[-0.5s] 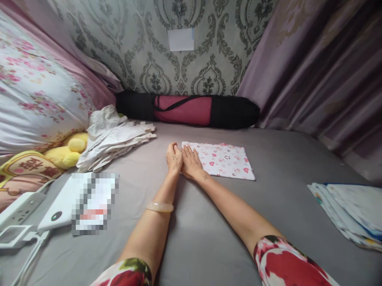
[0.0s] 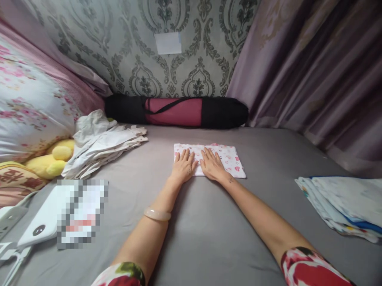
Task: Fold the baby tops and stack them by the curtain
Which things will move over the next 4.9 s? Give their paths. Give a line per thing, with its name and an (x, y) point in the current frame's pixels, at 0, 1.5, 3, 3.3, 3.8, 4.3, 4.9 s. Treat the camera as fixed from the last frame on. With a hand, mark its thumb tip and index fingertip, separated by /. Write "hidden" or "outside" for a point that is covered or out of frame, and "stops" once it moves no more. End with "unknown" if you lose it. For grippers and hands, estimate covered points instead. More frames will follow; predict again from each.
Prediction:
left hand: (196, 161)/(193, 152) (206, 156)/(204, 149) (197, 152)/(191, 147) (190, 151)/(184, 147) (203, 153)/(200, 147) (195, 151)/(192, 146) (189, 151)/(189, 147)
right hand: (202, 160)/(202, 150) (208, 158)/(206, 149) (223, 152)/(224, 147) (228, 151)/(232, 147) (216, 153)/(218, 146) (223, 148)/(222, 145) (227, 148)/(223, 148)

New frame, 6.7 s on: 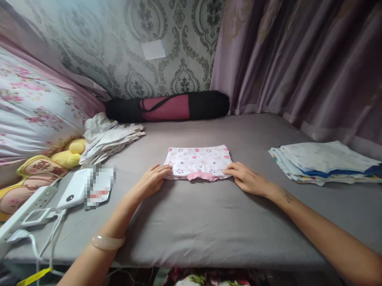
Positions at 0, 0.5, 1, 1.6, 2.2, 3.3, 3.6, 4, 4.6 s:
left hand: (160, 179)/(173, 173) (192, 160)/(195, 153) (196, 157)/(194, 150) (195, 157)/(197, 153) (195, 158)/(198, 153) (193, 157)/(196, 153) (191, 157)/(191, 151) (194, 161)/(194, 154) (189, 157)/(183, 151)
right hand: (236, 176)/(221, 175) (199, 161)/(197, 150) (198, 159)/(197, 150) (197, 159)/(196, 150) (197, 159)/(196, 150) (198, 159)/(196, 151) (195, 158)/(194, 151) (199, 162)/(196, 153) (209, 157)/(208, 149)

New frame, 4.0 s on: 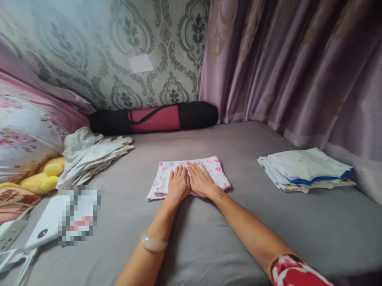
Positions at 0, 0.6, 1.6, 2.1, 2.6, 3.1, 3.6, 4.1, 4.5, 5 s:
left hand: (186, 176)/(185, 167) (180, 172)/(175, 165) (172, 171)/(168, 166) (164, 172)/(163, 166) (156, 169)/(159, 164) (154, 169)/(157, 164) (160, 167)/(162, 163) (185, 172)/(184, 165) (182, 174)/(180, 168) (166, 173)/(160, 167)
right hand: (191, 177)/(188, 166) (201, 171)/(200, 162) (207, 166)/(209, 159) (209, 166)/(212, 159) (200, 173)/(201, 164) (179, 179)/(180, 168) (160, 182)/(162, 170) (191, 172)/(188, 163) (198, 168)/(199, 160) (219, 165)/(218, 162)

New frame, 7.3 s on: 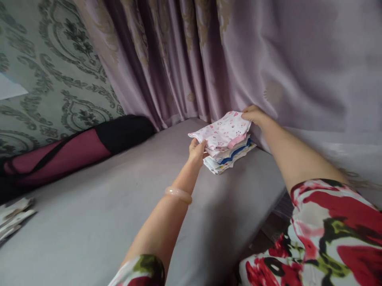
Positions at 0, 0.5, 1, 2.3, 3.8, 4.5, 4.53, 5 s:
pink and white patterned baby top: (223, 132) (225, 137) (224, 142) (188, 155) stops
white long-sleeved baby top: (7, 216) (7, 216) (7, 216) (7, 216) (7, 216) outside outside outside
left hand: (208, 140)/(205, 138) (211, 147)/(206, 143) (213, 153)/(204, 152) (143, 191)/(141, 191) outside outside outside outside
right hand: (243, 117)/(242, 116) (245, 121)/(243, 120) (245, 131)/(244, 128) (213, 143)/(211, 139) (94, 255)/(97, 234) stops

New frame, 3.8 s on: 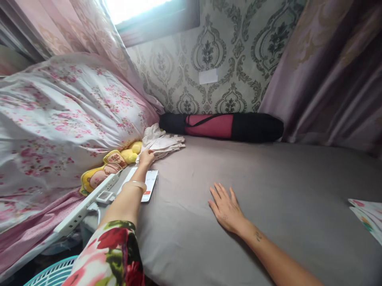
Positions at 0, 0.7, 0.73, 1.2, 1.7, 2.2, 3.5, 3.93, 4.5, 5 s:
white long-sleeved baby top: (158, 142) (157, 142) (158, 141) (158, 137) (198, 140) (236, 151) (258, 189) (260, 190) (246, 173) (232, 145)
left hand: (153, 154)/(153, 152) (153, 150)/(152, 148) (154, 150)/(153, 148) (156, 128)/(155, 128) (194, 94)/(194, 92) (267, 107)/(266, 98) (245, 164)/(242, 164) (243, 164)/(240, 161) (228, 151)/(226, 154) (218, 114)/(214, 117)
right hand: (210, 201)/(210, 189) (210, 200)/(210, 188) (210, 200)/(210, 188) (210, 200)/(210, 188) (219, 188)/(215, 181) (244, 170)/(260, 166) (309, 172)/(304, 169) (306, 172)/(300, 172) (294, 165)/(292, 168) (308, 119)/(303, 113)

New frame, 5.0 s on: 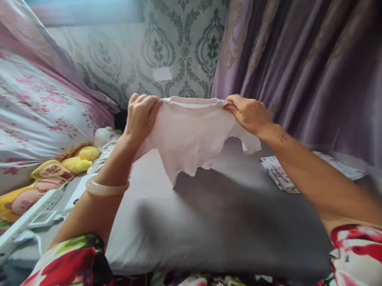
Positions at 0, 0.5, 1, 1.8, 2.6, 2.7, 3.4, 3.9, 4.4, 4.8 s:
white long-sleeved baby top: (191, 135) (195, 154) (201, 141) (199, 137) (200, 201) (198, 198) (196, 181) (197, 175) (196, 175) (197, 170)
right hand: (224, 106)/(223, 103) (223, 111)/(229, 114) (229, 118)/(228, 123) (228, 101)/(227, 105) (223, 139)/(222, 141) (217, 150)/(217, 153) (208, 148)/(210, 149) (206, 144)/(206, 144) (204, 143)/(204, 143) (236, 155)/(236, 154)

